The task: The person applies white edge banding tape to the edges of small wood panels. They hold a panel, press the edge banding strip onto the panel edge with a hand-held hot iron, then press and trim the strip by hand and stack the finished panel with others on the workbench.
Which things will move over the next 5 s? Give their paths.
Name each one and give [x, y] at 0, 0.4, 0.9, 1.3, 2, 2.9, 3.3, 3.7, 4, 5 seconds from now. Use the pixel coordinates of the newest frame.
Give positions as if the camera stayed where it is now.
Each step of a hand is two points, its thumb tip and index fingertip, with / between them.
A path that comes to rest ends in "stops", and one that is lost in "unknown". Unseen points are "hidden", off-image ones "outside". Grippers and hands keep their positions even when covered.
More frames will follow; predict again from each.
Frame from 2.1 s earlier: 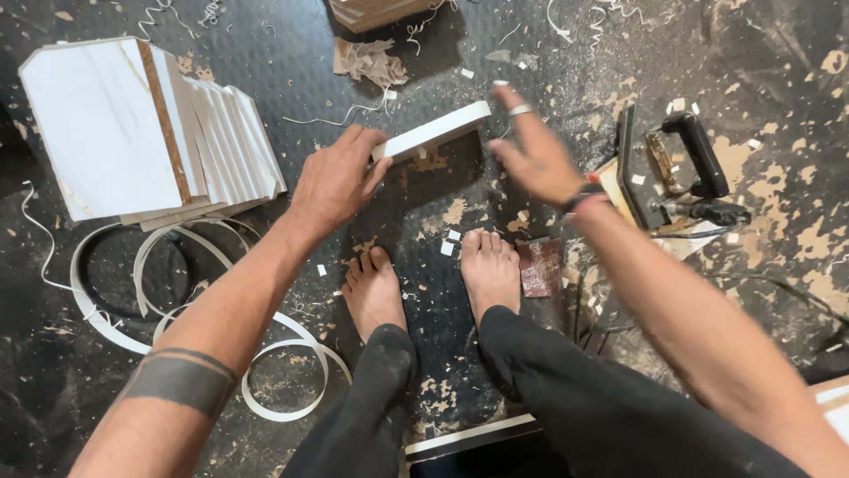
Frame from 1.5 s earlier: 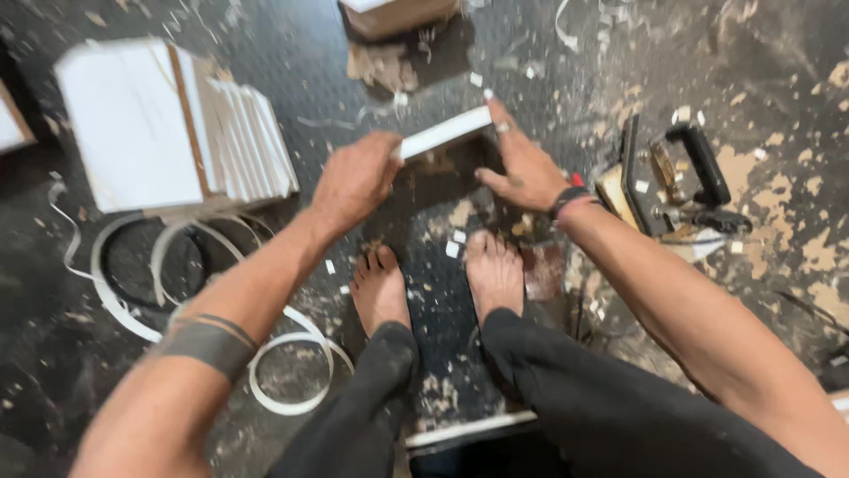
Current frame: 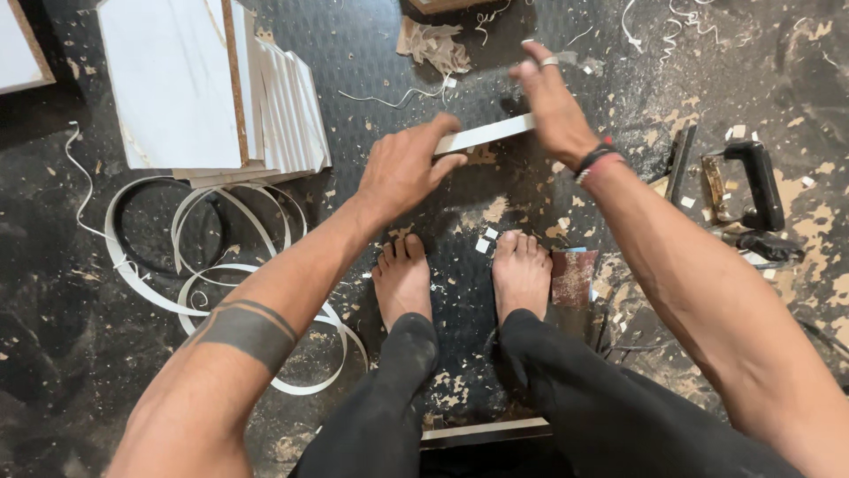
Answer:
left hand: [459, 159]/[451, 130] [448, 145]/[445, 126] [448, 148]/[444, 131] [446, 147]/[443, 132] [489, 168]/[493, 97] [424, 155]/[441, 116] [422, 146]/[434, 118] [423, 149]/[433, 126] [425, 140]/[431, 124] [442, 93]/[431, 81]
right hand: [525, 60]/[526, 36] [528, 126]/[523, 111] [505, 149]/[511, 106] [450, 182]/[454, 91] [544, 110]/[530, 95] [540, 120]/[509, 109] [538, 111]/[508, 98] [538, 113]/[516, 95] [538, 111]/[515, 97] [562, 157]/[557, 101]

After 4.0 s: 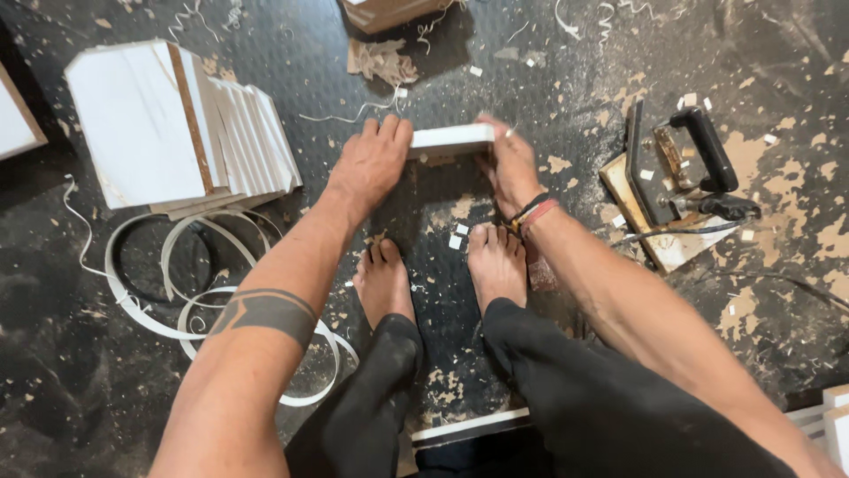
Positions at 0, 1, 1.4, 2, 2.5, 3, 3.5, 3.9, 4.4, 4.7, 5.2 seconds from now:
small white marble-patterned wood panel: [440, 141] [434, 144] [453, 152] [461, 167] [457, 166] [466, 205] [457, 233] [416, 185] [107, 148] [147, 145] [143, 147]
left hand: [396, 150]/[400, 134] [393, 103]/[383, 94] [405, 108]/[401, 99] [426, 133]/[394, 102] [439, 136]/[396, 117] [471, 191]/[439, 139] [489, 226]/[470, 143] [434, 166]/[401, 129] [203, 166]/[156, 180] [251, 186]/[227, 190] [263, 223]/[201, 163]
right hand: [494, 108]/[472, 97] [514, 147]/[505, 96] [537, 130]/[515, 95] [565, 103]/[512, 107] [509, 144]/[519, 106] [511, 181]/[505, 160] [460, 173]/[462, 146] [527, 114]/[518, 122] [515, 145]/[513, 145] [515, 157]/[513, 155] [506, 187]/[503, 186]

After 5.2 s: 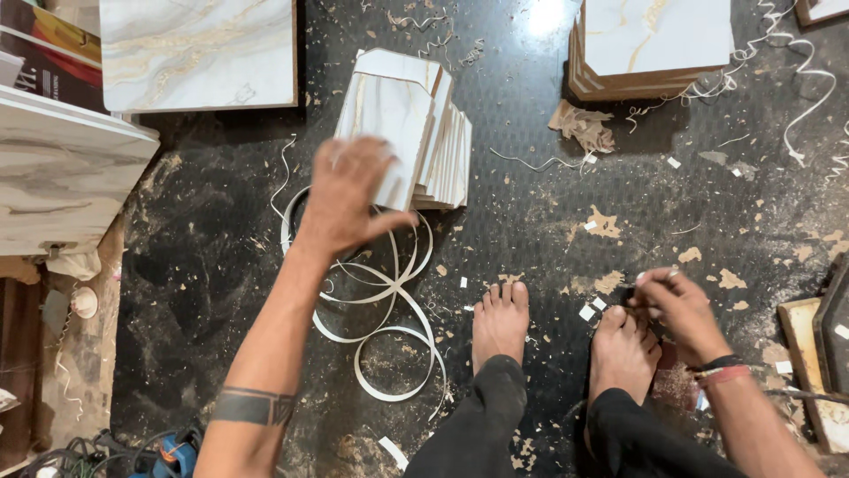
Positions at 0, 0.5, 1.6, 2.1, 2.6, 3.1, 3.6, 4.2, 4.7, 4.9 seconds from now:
small white marble-patterned wood panel: [385, 135] [387, 141] [389, 118] stops
small white marble-patterned wood panel: [657, 29] [657, 29] [657, 29] [657, 29] [657, 29] [657, 29] [675, 25] [689, 88] [636, 198] [636, 200]
long coiled strip of white edge banding tape: [367, 289] [367, 289] [367, 289] [367, 289] [362, 283] [375, 282] [416, 263] [412, 230] [383, 278] [388, 277]
left hand: [415, 225]/[394, 159] [420, 168]/[358, 95] [416, 144]/[387, 108] [411, 268]/[417, 250] [331, 252]/[327, 230] [471, 301]/[478, 276] [476, 310]/[487, 267] [498, 267]/[506, 228] [559, 216]/[560, 198] [591, 207]/[603, 184]
right hand: [641, 280]/[637, 278] [623, 285]/[620, 285] [620, 286]/[620, 286] [627, 284]/[622, 287] [611, 281]/[610, 290] [676, 124]/[689, 89] [665, 98]/[651, 51] [685, 150]/[699, 124] [656, 226]/[658, 202] [657, 223]/[655, 198]

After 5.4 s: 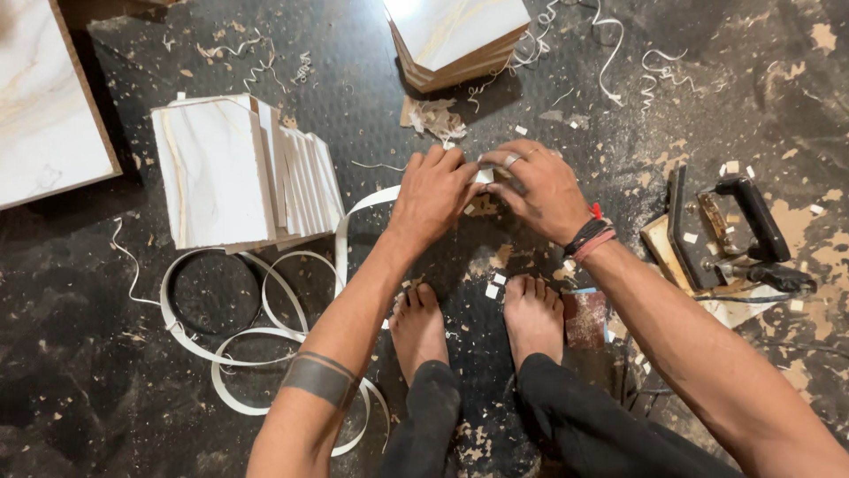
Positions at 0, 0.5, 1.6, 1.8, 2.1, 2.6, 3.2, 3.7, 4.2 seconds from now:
old clothes iron with black handle: [720, 226] [720, 226] [720, 226] [720, 226] [729, 232] [603, 183] [508, 173] [455, 182] [510, 163]
small white marble-patterned wood panel: [475, 181] [465, 183] [459, 182] [463, 179] [462, 179] [461, 181] [435, 194] [407, 207] [425, 201]
long coiled strip of white edge banding tape: [272, 339] [266, 339] [266, 336] [261, 335] [265, 333] [254, 334] [244, 336] [237, 341] [236, 342]
left hand: [480, 187]/[473, 171] [445, 196]/[442, 171] [433, 191]/[426, 175] [429, 191]/[423, 176] [430, 190]/[423, 175] [439, 190]/[432, 172] [451, 186]/[444, 170] [420, 200]/[415, 184] [422, 200]/[414, 186]
right hand: [492, 187]/[487, 159] [511, 174]/[508, 156] [655, 111]/[655, 135] [787, 112]/[769, 132] [742, 185]/[756, 212] [641, 122]/[630, 133] [513, 105]/[544, 104] [448, 125]/[480, 119] [525, 99]/[538, 86]

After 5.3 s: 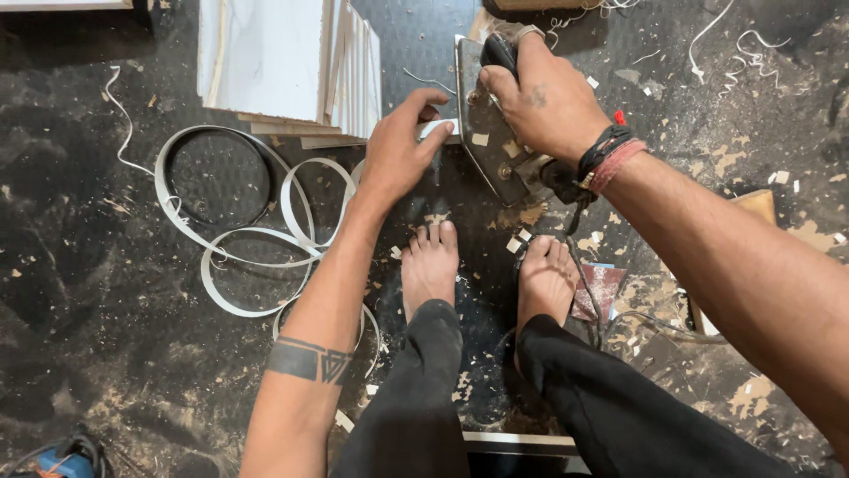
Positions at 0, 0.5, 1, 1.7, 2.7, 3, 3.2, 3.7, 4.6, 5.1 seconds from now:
old clothes iron with black handle: [504, 119] [501, 119] [504, 120] [512, 119] [535, 119] [571, 116] [621, 122] [725, 232] [758, 229] [758, 229]
small white marble-patterned wood panel: [458, 131] [458, 131] [459, 130] [464, 130] [474, 131] [488, 128] [496, 128] [484, 125] [493, 130] [505, 130]
long coiled strip of white edge banding tape: [255, 232] [258, 233] [258, 232] [257, 230] [255, 232] [256, 230] [259, 231] [283, 235] [268, 232] [270, 238]
left hand: [448, 127]/[441, 102] [449, 124]/[436, 126] [454, 122]/[437, 125] [449, 122]/[436, 123] [461, 134]/[462, 128] [461, 137]/[460, 131] [458, 138]/[455, 130] [437, 134]/[435, 124] [463, 137]/[460, 129] [462, 141]/[463, 130]
right hand: [491, 72]/[511, 45] [487, 70]/[518, 58] [490, 70]/[519, 55] [501, 71]/[536, 65] [525, 71]/[559, 62] [571, 68]/[599, 54] [632, 78]/[643, 77] [732, 186]/[736, 195] [515, 131]/[516, 109] [469, 96]/[487, 105]

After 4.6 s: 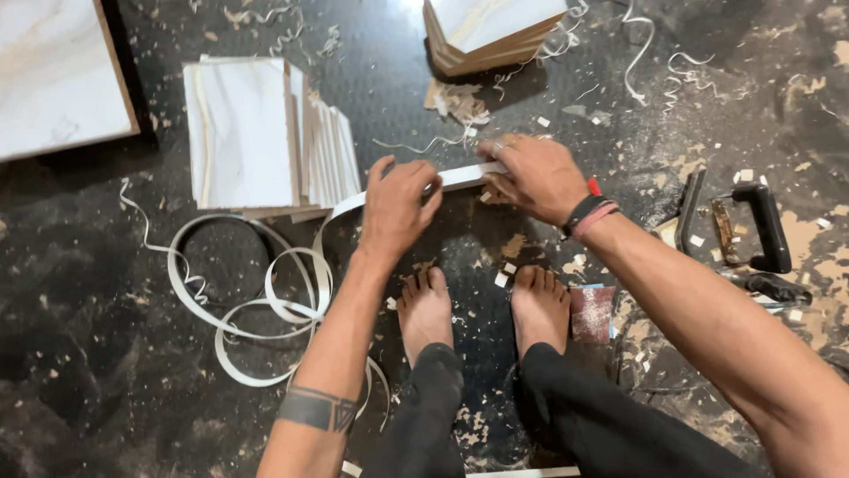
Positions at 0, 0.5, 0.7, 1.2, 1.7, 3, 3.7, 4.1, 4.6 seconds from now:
small white marble-patterned wood panel: [464, 177] [476, 174] [477, 176] [483, 175] [477, 184] [490, 188] [483, 186] stops
left hand: [439, 187]/[434, 181] [439, 191]/[437, 181] [435, 197]/[435, 187] [443, 187]/[440, 181] [439, 200]/[439, 191] [477, 143]/[463, 143] [467, 149]/[452, 140] [467, 145]/[459, 150] [468, 145]/[461, 154]
right hand: [485, 174]/[482, 154] [438, 151]/[458, 154] [429, 150]/[459, 165] [478, 117]/[498, 152] [447, 155]/[473, 163] [490, 123]/[503, 144] [499, 102]/[506, 110] [558, 96]/[548, 114] [551, 166]/[553, 176]

